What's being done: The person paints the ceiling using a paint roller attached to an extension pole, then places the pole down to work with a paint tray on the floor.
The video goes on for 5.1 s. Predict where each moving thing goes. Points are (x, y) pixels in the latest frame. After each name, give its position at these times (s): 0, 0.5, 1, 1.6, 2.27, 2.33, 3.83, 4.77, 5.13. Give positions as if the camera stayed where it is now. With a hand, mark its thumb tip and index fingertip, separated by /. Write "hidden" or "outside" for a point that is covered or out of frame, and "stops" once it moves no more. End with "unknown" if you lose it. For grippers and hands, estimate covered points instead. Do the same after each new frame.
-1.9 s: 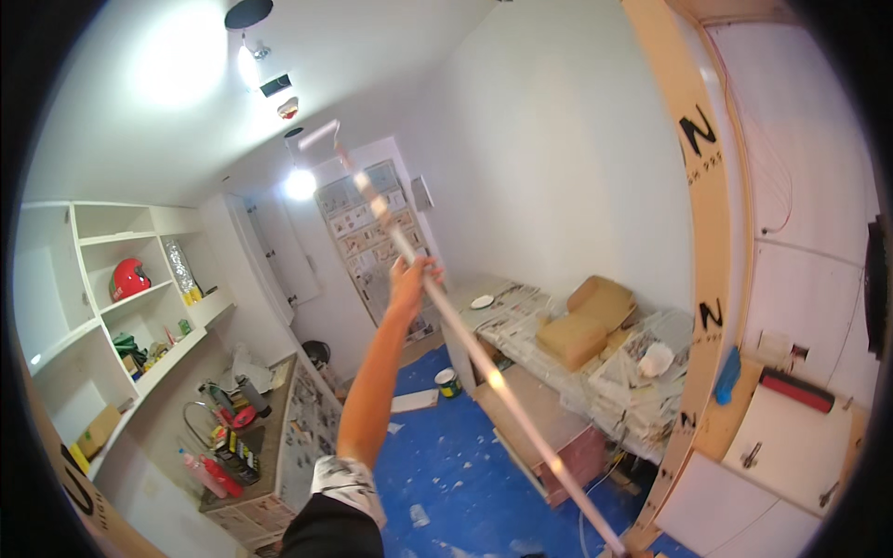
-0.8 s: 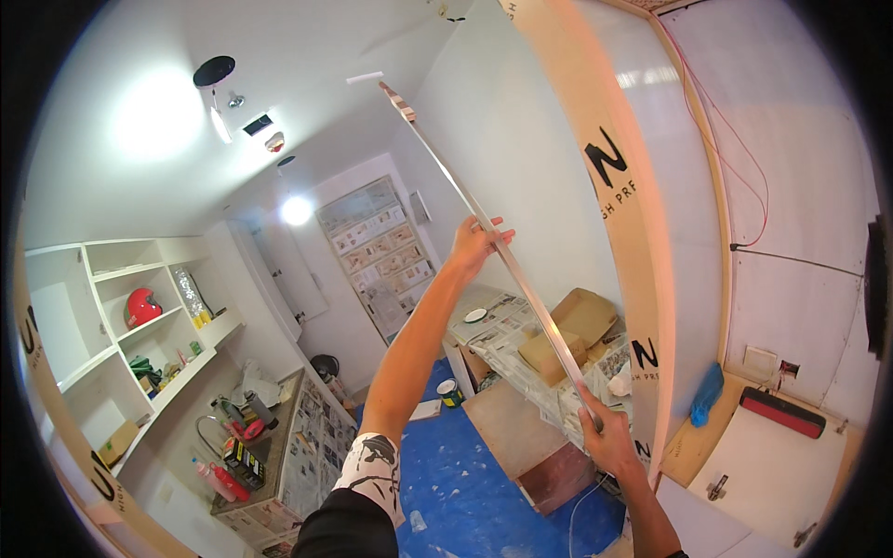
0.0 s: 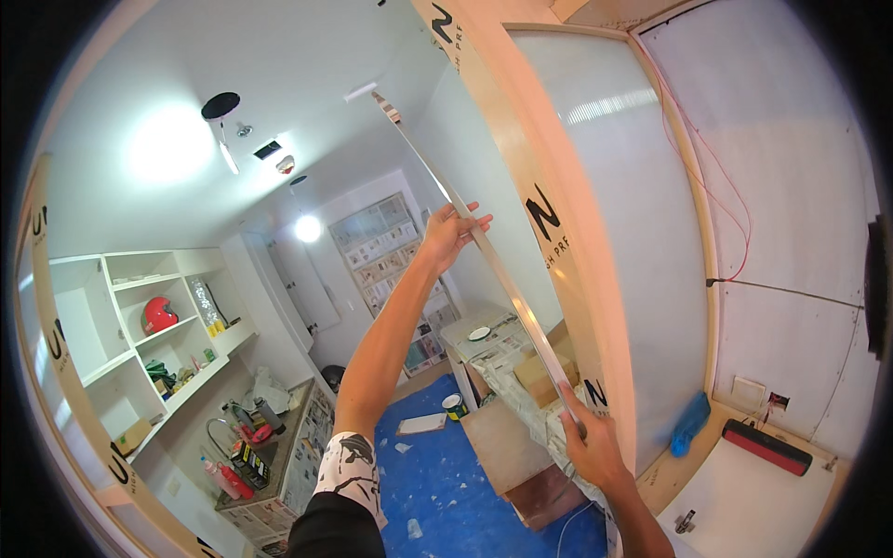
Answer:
paint roller on metal extension pole: (490, 255) (510, 269) (535, 331) (498, 278) (504, 254) (503, 252) (640, 334) (483, 268) (457, 295)
left hand: (473, 218)/(471, 203) (532, 301)/(528, 258) (590, 419)/(582, 363) (480, 239)/(483, 229) (476, 202)/(477, 194) (479, 202)/(481, 194) (651, 313)/(639, 285) (461, 209)/(465, 209) (441, 249)/(445, 250)
right hand: (568, 418)/(567, 386) outside/(621, 539) outside (561, 445)/(563, 412) (569, 411)/(569, 376) (575, 422)/(576, 387) outside (538, 417)/(538, 380) (521, 449)/(522, 418)

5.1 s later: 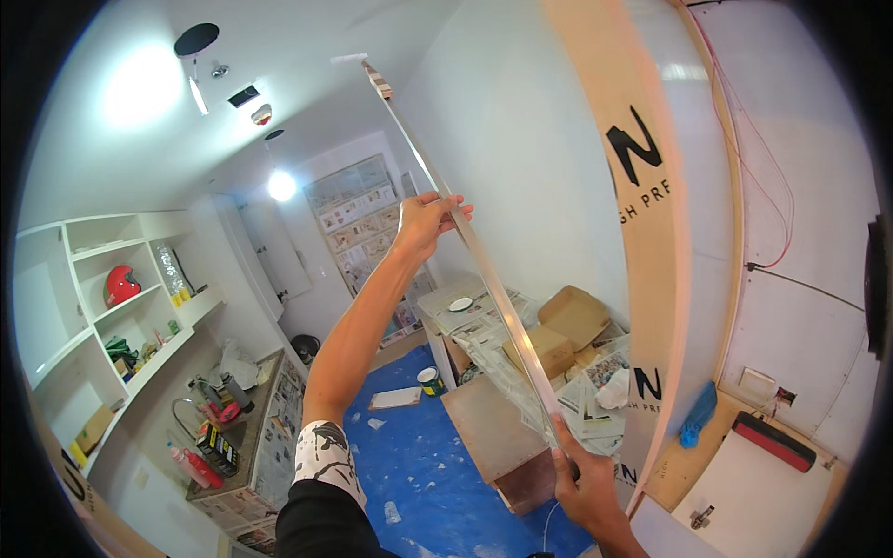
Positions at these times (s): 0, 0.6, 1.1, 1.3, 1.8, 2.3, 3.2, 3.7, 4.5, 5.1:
paint roller on metal extension pole: (479, 254) (476, 255) (668, 359) (729, 409) (469, 267) (445, 237) (530, 324) (440, 283) (465, 233) (644, 285)
left hand: (454, 196)/(457, 199) (436, 179)/(447, 184) unknown
right hand: (559, 454)/(561, 416) (570, 507)/(575, 473) unknown

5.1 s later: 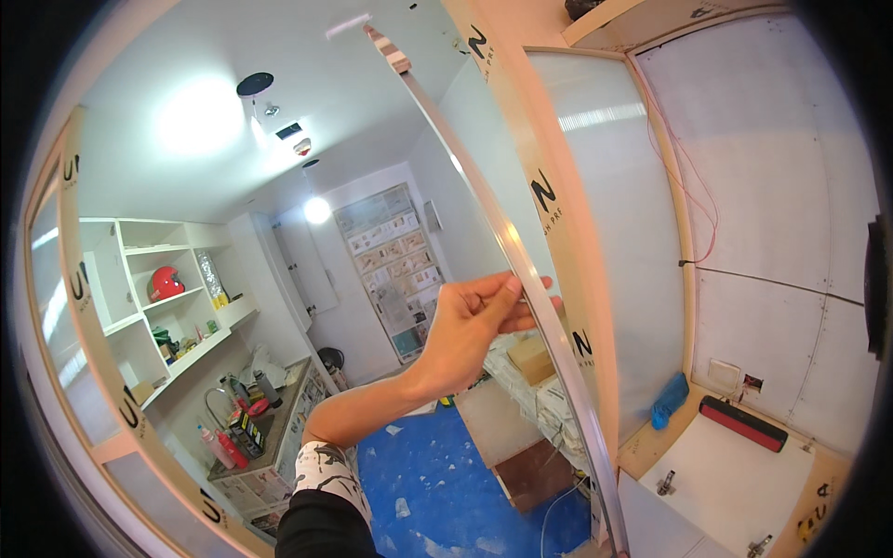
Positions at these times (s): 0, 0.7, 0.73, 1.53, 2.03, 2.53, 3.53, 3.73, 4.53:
paint roller on metal extension pole: (516, 255) (511, 267) (505, 267) (475, 255) (490, 236) (572, 230) (493, 241) (476, 232) (499, 226)
left hand: (516, 279)/(540, 274) (487, 237)/(507, 241) (477, 231)/(497, 234) (455, 210)/(461, 213) (467, 191)/(475, 195) (576, 243)/(593, 239) (462, 191)/(472, 191) (451, 189)/(459, 190) (475, 180)/(483, 183)
right hand: outside/(617, 557) (616, 544)/(621, 517) (607, 532)/(611, 505) (514, 364)/(516, 339) (541, 378)/(544, 348) (663, 556)/(670, 530) (556, 406)/(558, 371) (524, 354)/(525, 325) (547, 353)/(549, 324)

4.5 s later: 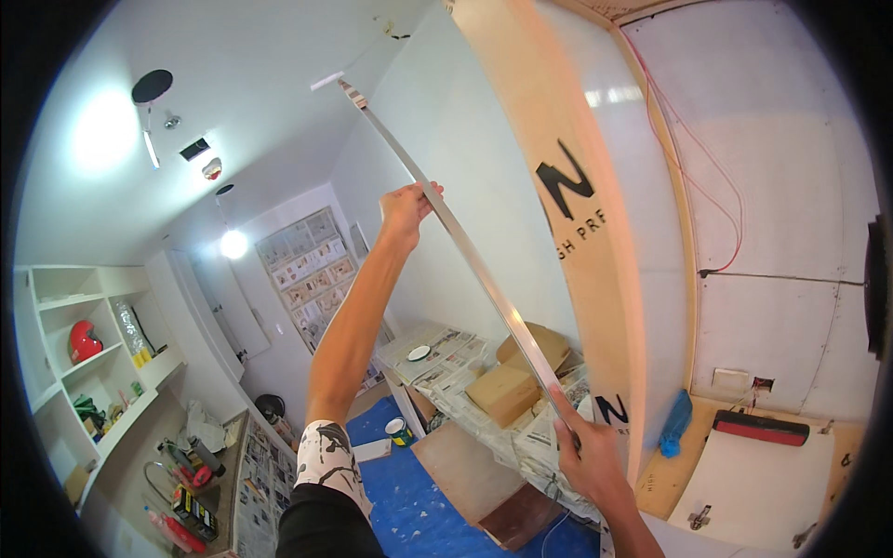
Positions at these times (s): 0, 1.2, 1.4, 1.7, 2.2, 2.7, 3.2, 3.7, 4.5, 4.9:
paint roller on metal extension pole: (465, 247) hidden hidden (854, 359) hidden hidden (863, 349) (682, 312) (458, 273) (429, 271)

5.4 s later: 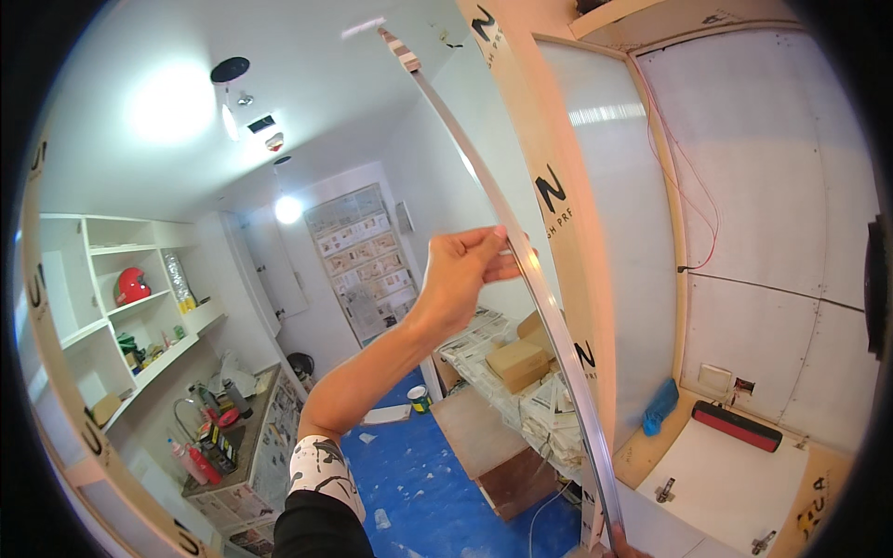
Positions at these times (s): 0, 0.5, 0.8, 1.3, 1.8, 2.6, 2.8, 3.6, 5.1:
paint roller on metal extension pole: (520, 248) (607, 256) (620, 283) (492, 258) (466, 254) (462, 259) (492, 272) (530, 301) (481, 348)
left hand: (505, 224)/(522, 232) (678, 385)/(689, 369) (631, 323)/(645, 315) (465, 204)/(474, 206) (446, 213)/(448, 213) (443, 228)/(452, 228) (474, 265)/(489, 259) (525, 350)/(544, 326) (454, 373)/(485, 340)
right hand: (609, 555)/(612, 531) outside outside (569, 463)/(572, 428) (506, 377)/(507, 351) (551, 473)/(552, 448) (601, 548)/(604, 528) outside outside

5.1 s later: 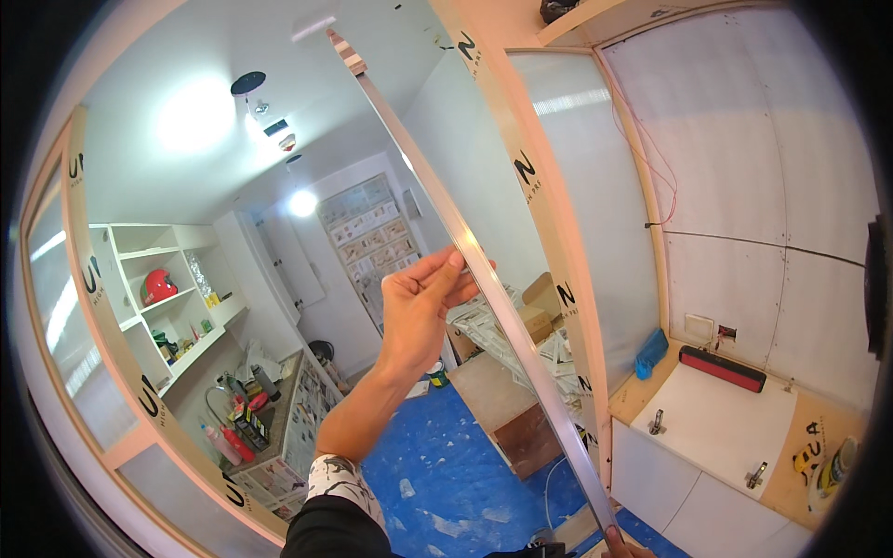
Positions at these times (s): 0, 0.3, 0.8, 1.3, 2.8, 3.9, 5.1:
paint roller on metal extension pole: (473, 255) (471, 255) (449, 249) (428, 232) (432, 253) (416, 244) (464, 243)
left hand: (457, 258)/(474, 248) (462, 280)/(480, 268) (423, 218)/(434, 216) (405, 197)/(410, 197) (403, 207)/(410, 206) (395, 198)/(402, 203) (421, 176)/(438, 178)
right hand: (609, 557)/(611, 533) outside/(615, 552) (553, 468)/(551, 442) (479, 339)/(477, 317) (499, 397)/(498, 367) (475, 371)/(479, 348) (597, 488)/(607, 455)

